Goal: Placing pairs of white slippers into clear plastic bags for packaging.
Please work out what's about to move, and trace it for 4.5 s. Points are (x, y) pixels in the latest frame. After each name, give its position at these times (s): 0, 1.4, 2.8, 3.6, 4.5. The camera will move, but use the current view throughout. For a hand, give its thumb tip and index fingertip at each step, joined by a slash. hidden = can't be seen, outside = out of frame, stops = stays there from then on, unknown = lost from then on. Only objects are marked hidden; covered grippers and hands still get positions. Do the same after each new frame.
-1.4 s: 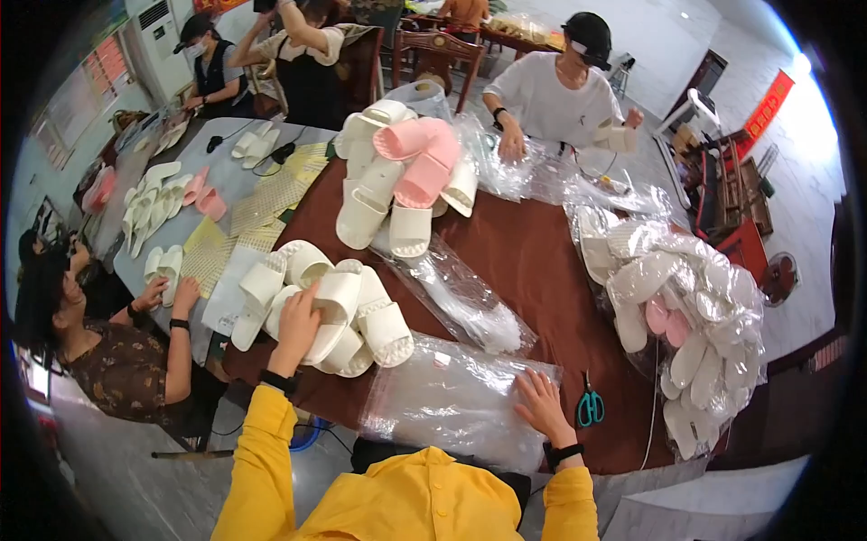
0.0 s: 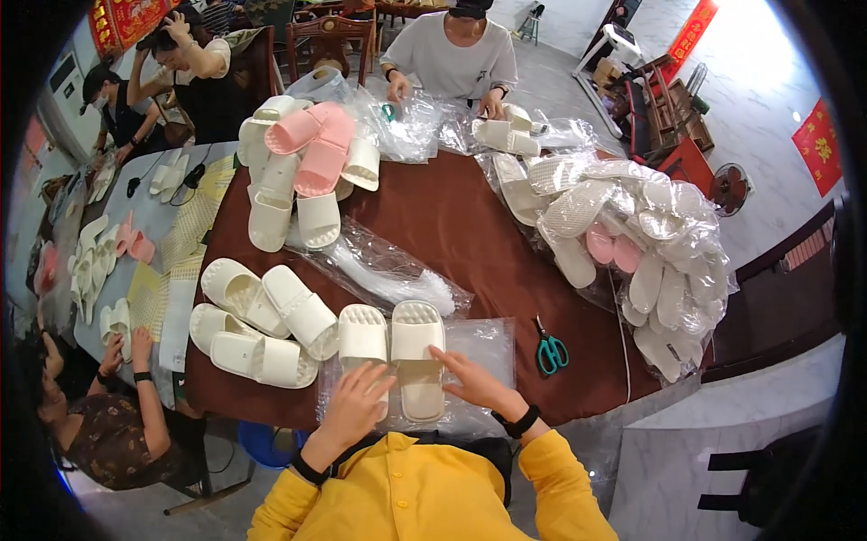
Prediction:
left hand: (383, 407)/(394, 380) (384, 395)/(394, 386) (382, 447)/(380, 441) (380, 392)/(374, 390) (391, 377)/(383, 359)
right hand: (449, 380)/(433, 346) (678, 362)/(674, 347) (436, 390)/(434, 388) (427, 386)/(425, 362) (398, 295)/(391, 279)

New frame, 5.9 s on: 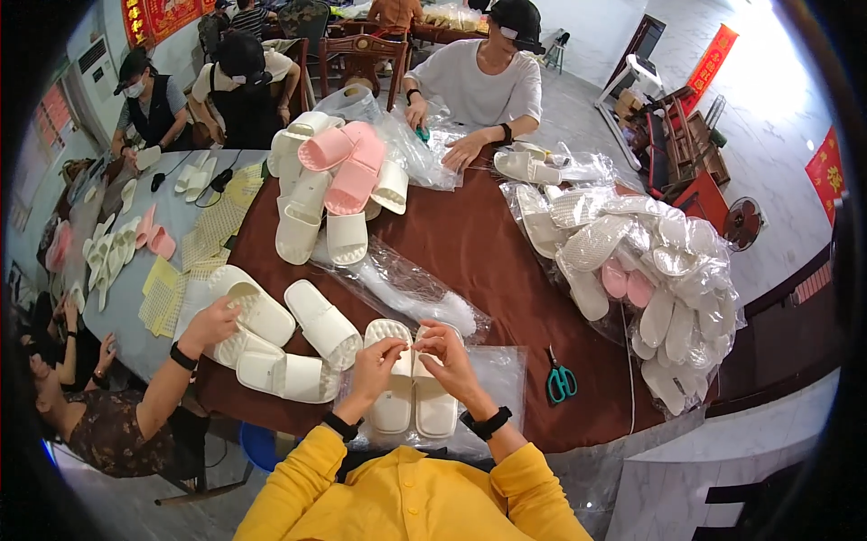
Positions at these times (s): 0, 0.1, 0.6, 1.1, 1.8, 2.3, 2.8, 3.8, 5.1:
white slipper: (389, 379) (389, 379) (389, 379) (389, 379) (389, 379) (389, 379) (391, 377) (272, 340) (271, 338)
white slipper: (436, 383) (436, 383) (436, 383) (436, 383) (436, 383) (436, 383) (436, 383) (292, 294) (286, 293)
white slipper: (657, 316) (657, 316) (657, 316) (657, 316) (657, 316) (657, 316) (657, 316) (637, 319) (395, 266)
white slipper: (680, 331) (680, 331) (680, 331) (680, 331) (680, 331) (680, 331) (680, 331) (666, 333) (446, 269)
clear plastic bag: (668, 325) (668, 325) (668, 325) (668, 325) (668, 325) (668, 325) (668, 325) (652, 327) (450, 230)
left hand: (400, 349)/(403, 344) (400, 349)/(402, 345) (402, 359)/(403, 354) (402, 363)/(404, 358) (393, 370)/(394, 369) (392, 370)/(392, 371) (388, 363)/(389, 363) (274, 369)/(272, 361) (401, 393)/(408, 386)
right hand: (416, 360)/(417, 347) (418, 356)/(420, 345) (418, 359)/(420, 351) (415, 362)/(416, 356) (405, 368)/(408, 362) (401, 369)/(404, 363) (408, 368)/(410, 356) (645, 339)/(641, 337) (508, 227)/(487, 221)

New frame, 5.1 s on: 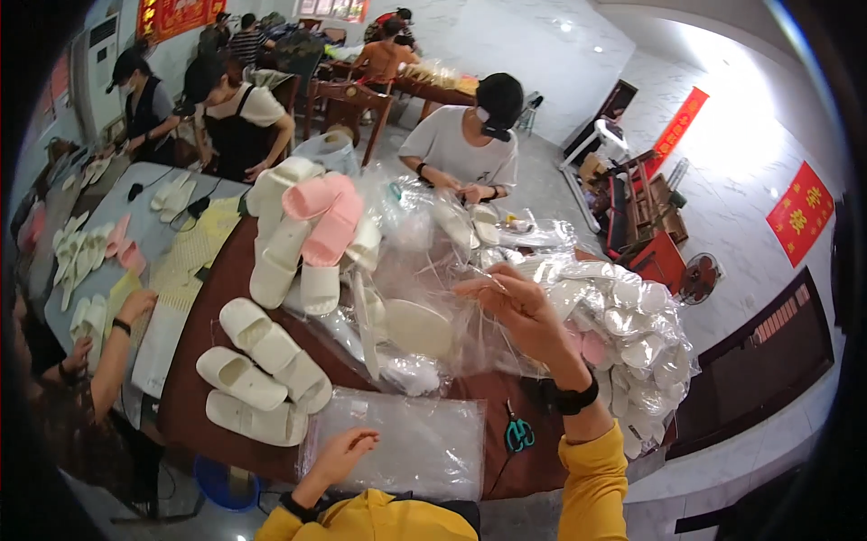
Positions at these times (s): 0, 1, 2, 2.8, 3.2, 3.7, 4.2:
white slipper: (417, 329) (326, 318) stops
clear plastic bag: (433, 298) (401, 447) (394, 454) (391, 450) (392, 449) (445, 441) (445, 441)
left hand: (368, 441)/(373, 434) (336, 417)/(336, 383) (349, 480)/(345, 438) (389, 513)/(396, 484) (326, 489)/(360, 480) (343, 415)/(341, 411) (341, 324)/(344, 323)
right hand: (483, 298)/(465, 292) (456, 473)/(458, 477) (447, 481)/(441, 462) (400, 504)/(390, 465) (423, 513)/(409, 479) (440, 504)/(434, 467) (441, 489)/(440, 465)

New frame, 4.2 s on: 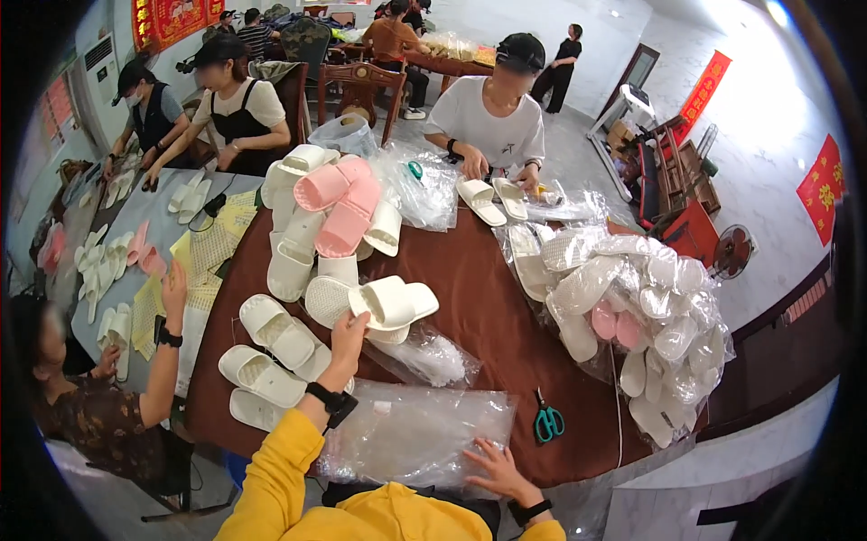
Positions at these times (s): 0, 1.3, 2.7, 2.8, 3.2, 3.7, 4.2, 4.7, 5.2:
white slipper: (393, 303) (372, 431) (382, 419) stops
white slipper: (341, 306) (437, 436) (434, 425) stops
left hand: (366, 313)/(369, 310) (360, 380)/(362, 380) (414, 435)/(418, 401) (412, 435)/(416, 401) (423, 455)/(437, 444) (408, 472)/(409, 468) (401, 482)/(400, 479) (398, 505)/(398, 501) (395, 490)/(390, 486)
right hand: (468, 479)/(468, 454) (463, 471)/(467, 444) (622, 372)/(615, 372) (652, 384)/(644, 383) (502, 462)/(505, 457) (513, 449)/(512, 444) (444, 479)/(446, 472) (458, 482)/(459, 478) (448, 465)/(446, 460)

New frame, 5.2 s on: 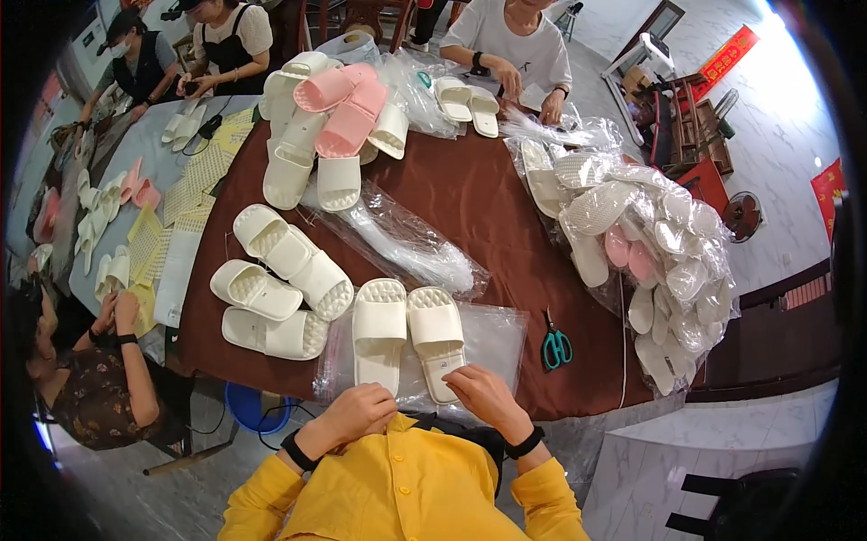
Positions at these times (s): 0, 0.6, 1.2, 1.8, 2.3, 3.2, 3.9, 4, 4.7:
left hand: (394, 416)/(389, 412) (402, 365)/(395, 363) (405, 360)/(398, 357) (406, 359)/(400, 357) (391, 341)/(398, 328) (401, 299)/(403, 297) stops
right hand: (451, 388)/(449, 382) (458, 339)/(454, 330) (442, 278)/(440, 268) (407, 272)/(411, 273) (426, 276)/(426, 279) (420, 296)/(426, 284) (413, 297)/(414, 287) (414, 298)/(416, 288) (419, 292)/(414, 291)

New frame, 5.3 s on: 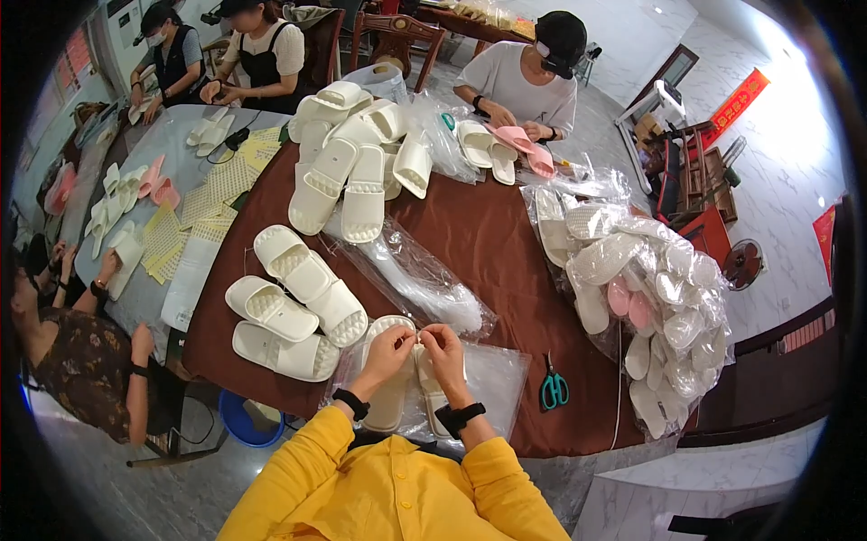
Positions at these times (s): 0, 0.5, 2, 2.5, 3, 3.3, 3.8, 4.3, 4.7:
white slipper: (389, 375) (386, 373) (279, 305) (279, 305) (279, 305) hidden hidden hidden hidden
white slipper: (436, 380) (438, 382) (332, 293) (332, 293) (332, 293) hidden hidden hidden hidden
white slipper: (591, 304) (591, 304) (591, 304) (558, 324) (550, 325) (463, 319) (469, 297) (302, 256) (285, 246)
white slipper: hidden hidden hidden (586, 345) (538, 334) (514, 327) (496, 333) (255, 257) (247, 250)
clear plastic bag: (593, 300) (593, 300) (593, 300) (575, 334) (572, 300) (489, 294) (476, 296) (320, 272) (388, 337)
left hand: (414, 339)/(414, 337) (417, 342)/(417, 341) (383, 406)/(388, 396) (404, 405)/(412, 390) (509, 374)/(512, 347) (451, 341)/(463, 340) (440, 351)/(443, 333) (276, 346)/(270, 323) (365, 407)/(369, 376)
right hand: (424, 333)/(422, 331) (421, 339)/(423, 337) (602, 344)/(597, 340) (628, 343)/(618, 356) (648, 378)/(621, 349) (549, 371)/(565, 353) (505, 349)/(511, 344) (369, 267)/(372, 251) (438, 329)/(450, 286)

